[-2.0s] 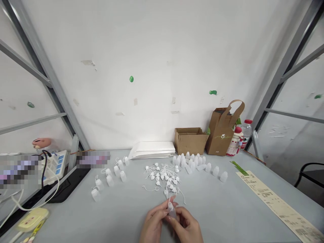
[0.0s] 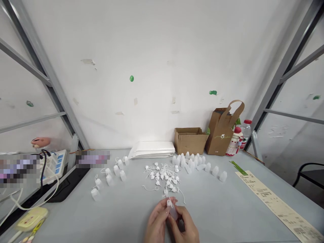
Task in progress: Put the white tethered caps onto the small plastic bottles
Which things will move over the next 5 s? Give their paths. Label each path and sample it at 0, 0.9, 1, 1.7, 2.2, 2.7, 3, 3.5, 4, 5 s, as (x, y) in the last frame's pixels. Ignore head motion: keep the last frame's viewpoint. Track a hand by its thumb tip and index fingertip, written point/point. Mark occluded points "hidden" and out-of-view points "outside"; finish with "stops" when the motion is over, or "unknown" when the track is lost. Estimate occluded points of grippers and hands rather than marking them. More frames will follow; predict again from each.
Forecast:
thin white tether strap: (167, 196) (160, 195) (161, 194) (163, 194) (162, 199) (164, 199) (169, 195) (166, 199) (173, 193) (173, 196)
left hand: (168, 205)/(171, 199) (171, 205)/(171, 194) (169, 204)/(170, 191) (168, 204)/(172, 197) (169, 206)/(173, 201) (173, 207)/(176, 208) (171, 202)/(176, 200) (168, 198)/(171, 202) (170, 204)/(180, 199) (168, 204)/(179, 203)
right hand: (170, 214)/(169, 212) (169, 214)/(168, 205) (169, 214)/(167, 206) (168, 212)/(169, 216) (167, 214)/(169, 218) (171, 216)/(169, 211) (173, 214)/(169, 213) (169, 216)/(165, 209) (177, 210)/(168, 215) (178, 214)/(171, 225)

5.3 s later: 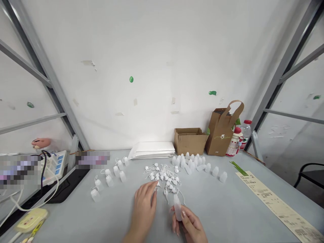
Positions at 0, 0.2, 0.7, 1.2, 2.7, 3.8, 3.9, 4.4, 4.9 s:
small translucent plastic bottle: (178, 208) (178, 207) (174, 207) (178, 201) (172, 210) (176, 207) (175, 207) (173, 211) (174, 205)
thin white tether strap: (178, 192) (174, 193) (164, 195) hidden (159, 204) hidden hidden (164, 213) (168, 211)
white bottle cap: hidden hidden hidden (160, 178) (167, 200) (170, 200) (169, 200) (168, 202) (168, 196)
left hand: (157, 191)/(161, 182) (150, 186)/(161, 182) (159, 184)/(161, 179) (160, 181)/(163, 180) (168, 197)/(170, 196) (168, 197)/(172, 195) (168, 196)/(170, 195) (167, 198)/(169, 197) (164, 195)/(169, 197)
right hand: (182, 210)/(171, 213) (182, 209)/(171, 211) (172, 211)/(175, 210) (180, 205)/(174, 202) (172, 213)/(172, 214) (182, 201)/(174, 215) (179, 203)/(171, 210) (176, 205)/(169, 217) (176, 208)/(173, 210)

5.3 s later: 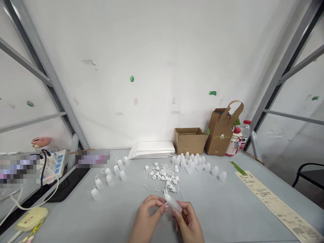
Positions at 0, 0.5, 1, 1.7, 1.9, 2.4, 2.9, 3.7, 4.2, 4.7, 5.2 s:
small translucent plastic bottle: (174, 205) (174, 204) (172, 208) (171, 209) (171, 208) (177, 204) (171, 207) (169, 209) (170, 209) (168, 211) (169, 212)
thin white tether strap: (165, 205) (164, 201) (168, 201) (172, 201) (170, 200) (164, 197) (156, 200) (156, 206) (155, 205) (155, 207) (156, 211)
white bottle cap: (167, 197) (168, 196) (166, 199) (165, 200) (164, 199) (172, 196) (164, 199) (163, 202) (163, 203) (162, 204) (162, 205)
left hand: (166, 205)/(167, 211) (164, 198)/(165, 193) (169, 199)/(169, 202) (166, 199)/(169, 197) (164, 196)/(168, 196) (156, 188)/(164, 188) (153, 192)/(155, 189) (157, 193)/(161, 194) (157, 192)/(160, 194) (157, 192)/(160, 197) (161, 196)/(163, 201)
right hand: (177, 208)/(174, 207) (177, 209)/(173, 208) (177, 209)/(172, 221) (177, 207)/(169, 219) (173, 211)/(168, 210) (182, 205)/(173, 211) (173, 212)/(169, 213) (173, 213)/(167, 215) (172, 213)/(167, 215) (170, 214)/(166, 217) (170, 214)/(167, 219)

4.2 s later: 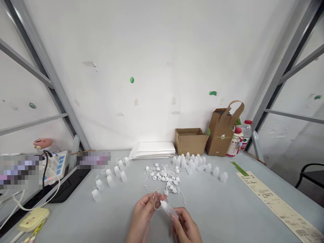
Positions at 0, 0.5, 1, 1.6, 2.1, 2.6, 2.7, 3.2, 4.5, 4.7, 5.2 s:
small translucent plastic bottle: (170, 211) (169, 212) (170, 214) (140, 195) (114, 189) stops
white bottle cap: (164, 204) (162, 205) (163, 206) (142, 190) (114, 185) stops
small translucent plastic bottle: (192, 165) (192, 165) (192, 165) (192, 165) (192, 165) (192, 165) (192, 165) (194, 165) (168, 204) stops
thin white tether strap: (150, 190) (150, 190) (150, 190) (150, 190) (150, 190) (150, 190) (150, 190) (152, 191) (162, 196) (162, 197) (165, 198)
left hand: (158, 193)/(160, 195) (158, 193)/(161, 198) (161, 197)/(164, 202) (147, 190)/(146, 185) (119, 187)/(116, 182) (119, 193)/(105, 183) (128, 193)/(120, 183) (158, 200)/(158, 195) (162, 195)/(161, 198) (163, 197)/(160, 198) (166, 201)/(167, 194)
right hand: (173, 214)/(168, 217) (171, 216)/(167, 219) (171, 215)/(168, 220) (176, 211)/(167, 203) (173, 213)/(165, 208) (174, 212)/(166, 208) (177, 206)/(169, 203) (193, 165)/(196, 163) (168, 210)/(164, 205) stops

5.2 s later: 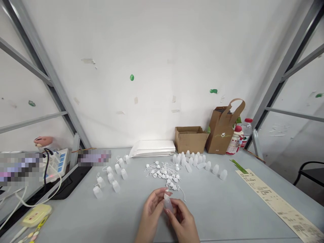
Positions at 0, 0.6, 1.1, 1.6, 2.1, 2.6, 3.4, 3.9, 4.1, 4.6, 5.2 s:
thin white tether strap: (166, 194) (165, 196) (166, 197) (165, 198) (166, 198) (166, 198) (168, 198) (168, 199) (168, 201) (169, 199) (168, 202)
left hand: (166, 198)/(167, 191) (164, 195)/(166, 194) (165, 196)/(165, 197) (166, 197)/(171, 193) (166, 198)/(171, 194) (169, 198)/(172, 196) (171, 198)/(176, 197) (168, 198)/(176, 201) (167, 200)/(174, 207) (172, 200)/(174, 197) (168, 201)/(173, 197)
right hand: (166, 207)/(166, 202) (167, 206)/(166, 202) (166, 207)/(167, 205) (166, 207)/(167, 205) (167, 207)/(168, 203) (166, 208)/(168, 209) (168, 208)/(169, 211) (168, 209)/(172, 213) (168, 212)/(172, 215) (169, 207)/(172, 209) (166, 210)/(167, 207)

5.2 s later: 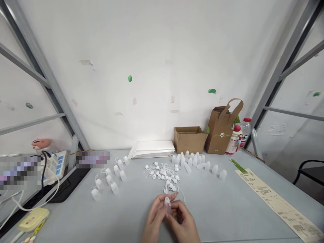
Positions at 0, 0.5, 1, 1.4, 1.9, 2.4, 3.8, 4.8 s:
small translucent plastic bottle: (168, 206) (168, 207) (168, 208) (170, 205) (170, 206) (170, 206) (180, 196) (169, 204)
thin white tether strap: (168, 204) (169, 206) (169, 208) (170, 205) (171, 206) (172, 206) hidden (175, 201)
left hand: (167, 202)/(172, 199) (168, 202)/(172, 200) (170, 205)/(173, 204) (172, 207)/(174, 195) (167, 204)/(173, 195) (165, 203)/(173, 195) (168, 193)/(170, 190) (164, 189)/(163, 187)
right hand: (165, 211)/(166, 209) (166, 211)/(170, 215) (166, 212)/(170, 218) (168, 210)/(171, 216) (166, 212)/(172, 217) (166, 211)/(173, 217) (179, 202)/(177, 198) (167, 210)/(166, 208)

